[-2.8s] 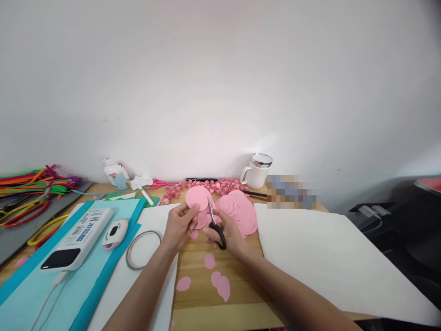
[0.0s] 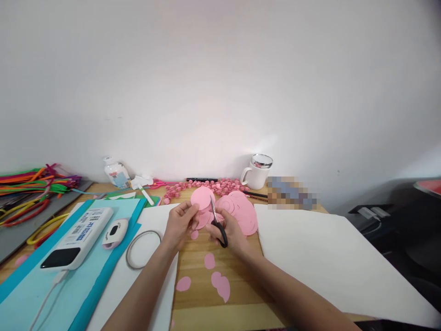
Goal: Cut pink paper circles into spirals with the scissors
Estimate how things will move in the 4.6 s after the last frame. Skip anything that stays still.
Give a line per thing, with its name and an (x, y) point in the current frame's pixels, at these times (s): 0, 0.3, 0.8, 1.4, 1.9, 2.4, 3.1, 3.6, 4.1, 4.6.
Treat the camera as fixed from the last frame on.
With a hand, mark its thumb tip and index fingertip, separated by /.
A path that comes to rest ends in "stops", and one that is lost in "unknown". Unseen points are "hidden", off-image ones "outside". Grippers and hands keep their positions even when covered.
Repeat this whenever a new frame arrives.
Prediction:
left hand: (201, 204)/(195, 217) (205, 209)/(198, 217) (208, 212)/(197, 223) (203, 207)/(196, 217) (205, 209)/(196, 219) (208, 212)/(199, 221) (208, 211)/(199, 220) (205, 210)/(201, 214) (207, 212)/(200, 219) (203, 207)/(199, 214)

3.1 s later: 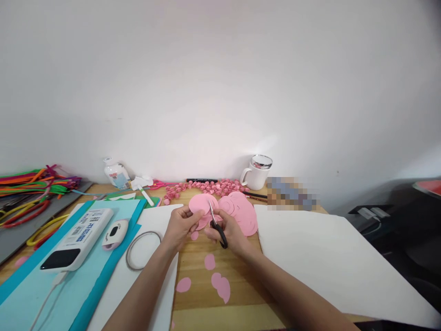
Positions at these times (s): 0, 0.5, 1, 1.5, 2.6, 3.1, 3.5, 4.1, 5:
right hand: (202, 234)/(206, 216) (201, 234)/(205, 219) (201, 235)/(205, 218) (200, 234)/(204, 218) (201, 232)/(208, 232) (198, 237)/(206, 233) (201, 236)/(207, 227) (202, 233)/(208, 230) (199, 240)/(206, 232)

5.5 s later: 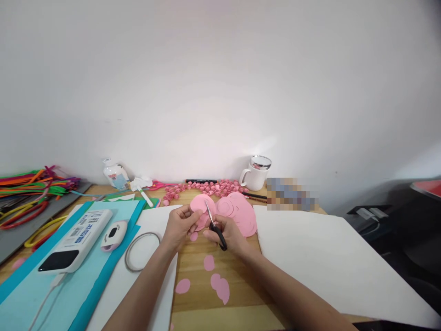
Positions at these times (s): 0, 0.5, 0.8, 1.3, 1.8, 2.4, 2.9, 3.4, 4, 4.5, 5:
left hand: (206, 213)/(199, 216) (199, 205)/(195, 212) (202, 208)/(197, 218) (206, 211)/(200, 223) (206, 213)/(200, 219) (200, 205)/(197, 213) (202, 208)/(197, 222) (204, 210)/(200, 220) (196, 204)/(195, 211) (203, 209)/(199, 220) (205, 211)/(200, 222)

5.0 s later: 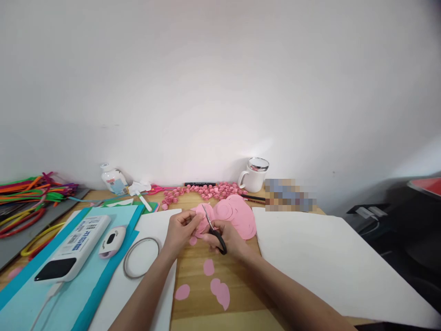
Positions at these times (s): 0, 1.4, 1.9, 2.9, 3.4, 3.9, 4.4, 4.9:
black-handled scissors: (212, 231) (205, 240) (229, 229) (214, 224) (215, 223) (225, 217) (216, 225) (212, 233)
pink paper circle: (203, 215) (200, 222) (217, 222) (219, 209) stops
pink paper circle: hidden hidden (198, 218) (196, 218) (197, 223) (197, 212) (189, 203) (193, 205)
left hand: (203, 214)/(199, 226) (186, 227)/(194, 220) (202, 228)/(198, 220) (199, 228)/(200, 227) (188, 223)/(195, 219) (194, 208)/(191, 207) (198, 209)/(201, 224) (206, 214)/(205, 228)
right hand: (200, 239)/(206, 239) (210, 242)/(205, 242) (226, 218)/(226, 222) (216, 226)/(212, 221) (218, 227)/(213, 222) (210, 219)/(218, 211) (203, 233)/(209, 224) (198, 246)/(205, 232)

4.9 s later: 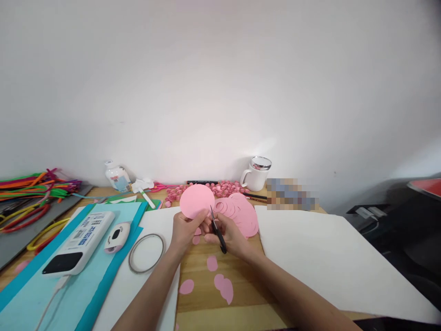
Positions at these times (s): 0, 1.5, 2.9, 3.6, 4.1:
left hand: (210, 211)/(209, 224) (210, 216)/(204, 230) (210, 214)/(200, 230) stops
right hand: (203, 242)/(209, 229) (205, 235)/(210, 230) (206, 231)/(212, 229) (206, 233)/(213, 224) (207, 229)/(213, 226)

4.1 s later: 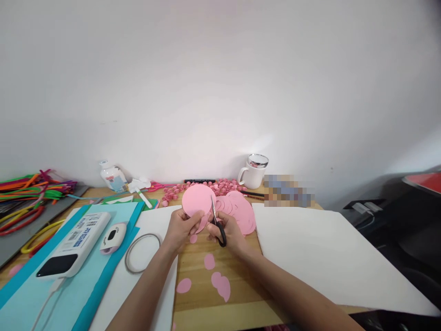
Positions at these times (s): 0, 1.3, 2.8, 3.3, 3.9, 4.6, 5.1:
left hand: (206, 213)/(195, 229) (205, 211)/(195, 225) (203, 209)/(194, 223) (206, 213)/(194, 226) (206, 213)/(194, 223) (206, 212)/(194, 225) (205, 212)/(195, 220)
right hand: (203, 228)/(209, 225) (205, 227)/(210, 223) (204, 229)/(207, 215) (201, 233)/(205, 216) (202, 230)/(206, 214) (200, 232)/(204, 218) (202, 229)/(204, 219)

